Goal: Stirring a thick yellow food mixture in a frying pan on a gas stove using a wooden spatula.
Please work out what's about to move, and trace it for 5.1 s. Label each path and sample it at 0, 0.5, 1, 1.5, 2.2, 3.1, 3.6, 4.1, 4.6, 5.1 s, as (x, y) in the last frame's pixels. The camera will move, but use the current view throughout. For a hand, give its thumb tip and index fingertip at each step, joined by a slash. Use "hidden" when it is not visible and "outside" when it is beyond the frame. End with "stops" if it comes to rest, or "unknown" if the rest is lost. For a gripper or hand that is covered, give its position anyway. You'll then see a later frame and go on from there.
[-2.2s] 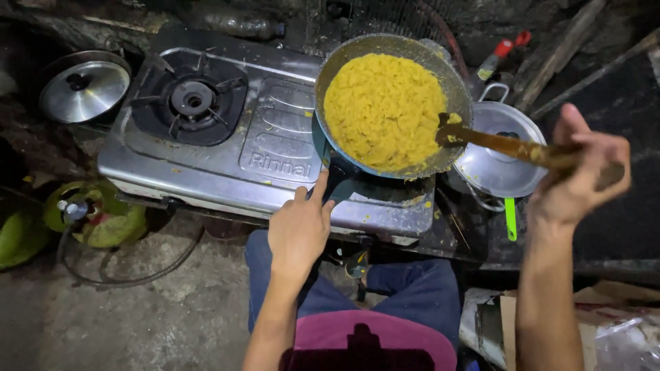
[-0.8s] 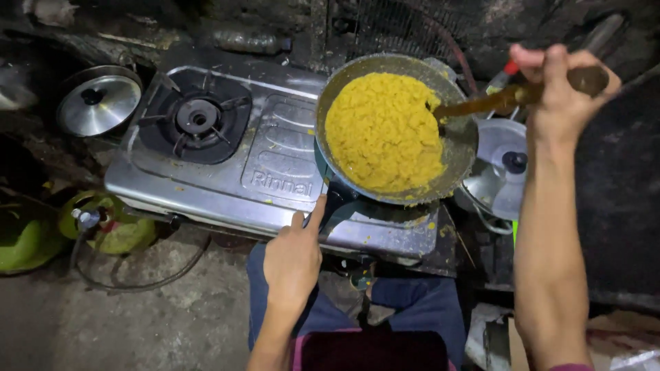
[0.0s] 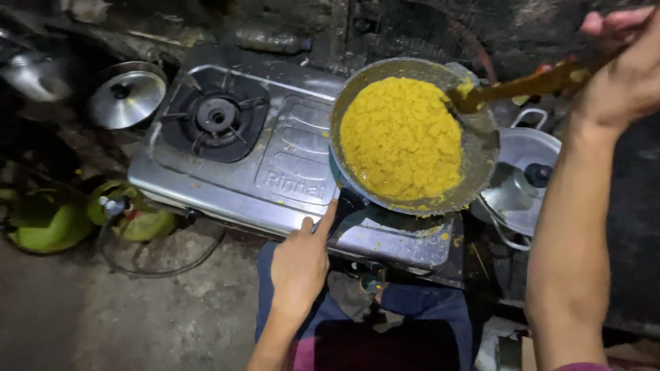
wooden spatula: (536, 82) (546, 95) (539, 124) (491, 151) (485, 194) hidden hidden (550, 148) (472, 171) (473, 188)
left hand: (313, 251)/(331, 204) (312, 248)/(313, 236) (311, 245)/(316, 233) (310, 245)/(313, 231) (308, 246)/(311, 232) (314, 242)/(315, 234) stops
right hand: (659, 10)/(603, 24) (650, 13)/(602, 39) (640, 107)/(635, 110) (556, 156)/(563, 173) (590, 219)/(576, 229) unknown

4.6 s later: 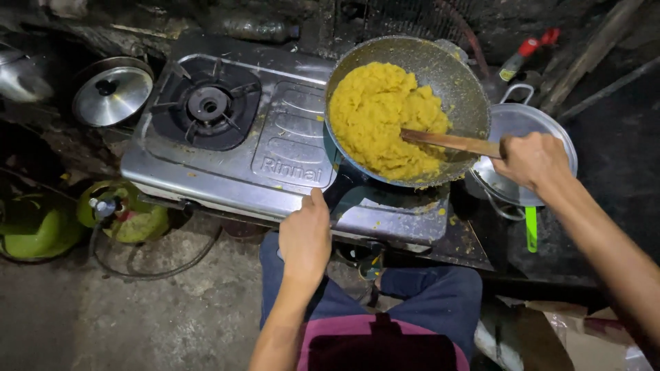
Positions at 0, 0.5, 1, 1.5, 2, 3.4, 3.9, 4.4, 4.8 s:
wooden spatula: (466, 144) (468, 160) (474, 143) (539, 142) (476, 147) (512, 129) (547, 107) (513, 137) (481, 157)
right hand: (497, 159)/(512, 153) (512, 192)/(510, 187) (500, 213)/(527, 224) (619, 177)/(630, 175) (519, 170)/(533, 160) (571, 179)/(592, 183) (630, 152)/(634, 129) (572, 164)/(596, 148) (525, 184)/(530, 178)

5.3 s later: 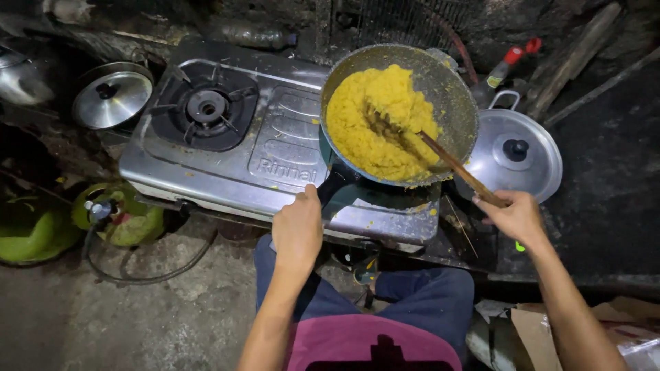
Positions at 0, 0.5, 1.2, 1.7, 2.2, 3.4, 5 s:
wooden spatula: (445, 158) (467, 141) (471, 158) (452, 156) (448, 151) (493, 177) hidden
right hand: (475, 200)/(477, 201) (499, 207)/(509, 221) (519, 182)/(534, 180) (495, 190)/(497, 192) (486, 203)/(488, 201) (561, 199)/(574, 183) unknown

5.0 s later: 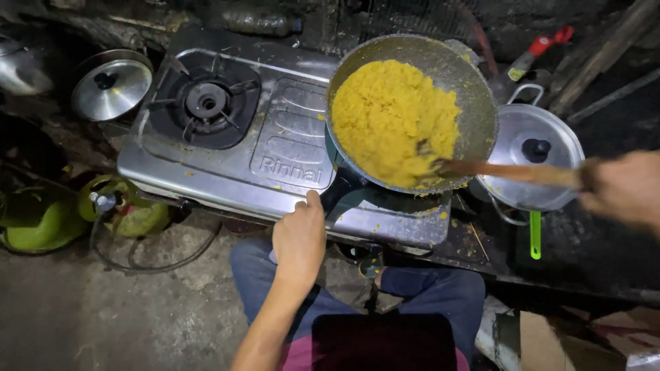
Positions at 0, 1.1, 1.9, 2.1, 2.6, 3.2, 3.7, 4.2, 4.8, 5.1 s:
wooden spatula: hidden (478, 160) (491, 170) (458, 180) (447, 175) (465, 182) (524, 154) (530, 172) (429, 163) (455, 161)
left hand: (310, 221)/(312, 216) (304, 221)/(307, 205) (302, 219)/(308, 202) stops

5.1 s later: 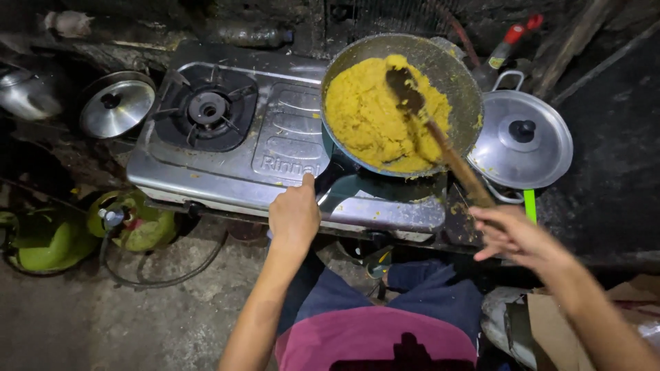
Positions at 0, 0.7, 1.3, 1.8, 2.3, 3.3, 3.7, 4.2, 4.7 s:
wooden spatula: (441, 142) (478, 160) (479, 163) (419, 163) (429, 156) (498, 131) (448, 156) (436, 150) (446, 153)
right hand: (472, 211)/(476, 227) (548, 204)/(575, 196) (540, 189)/(553, 182) (452, 195)/(462, 208) (458, 203)/(458, 229) (568, 154)/(586, 145) (475, 178)/(496, 181) (468, 179)/(476, 191) (478, 198)/(457, 212)

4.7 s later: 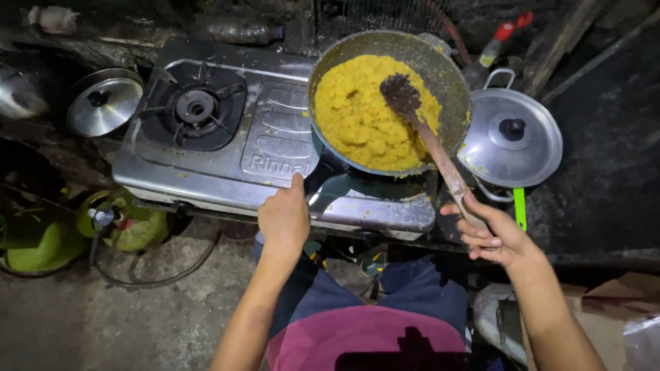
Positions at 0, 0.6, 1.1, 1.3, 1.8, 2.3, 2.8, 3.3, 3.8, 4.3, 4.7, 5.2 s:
wooden spatula: (435, 149) (497, 124) (444, 165) (420, 166) (401, 140) (403, 164) (467, 181) (430, 129) (420, 135) (430, 155) (458, 138) (464, 137)
right hand: (467, 194)/(446, 209) (571, 161)/(588, 162) (508, 193)/(506, 180) (450, 194)/(453, 190) (427, 188)/(424, 191) (415, 235)/(393, 230) (511, 236)/(531, 214) (463, 155)/(476, 156) (458, 163)/(460, 170) (498, 181)/(496, 194) (544, 165)/(545, 165) (533, 159)/(540, 158)

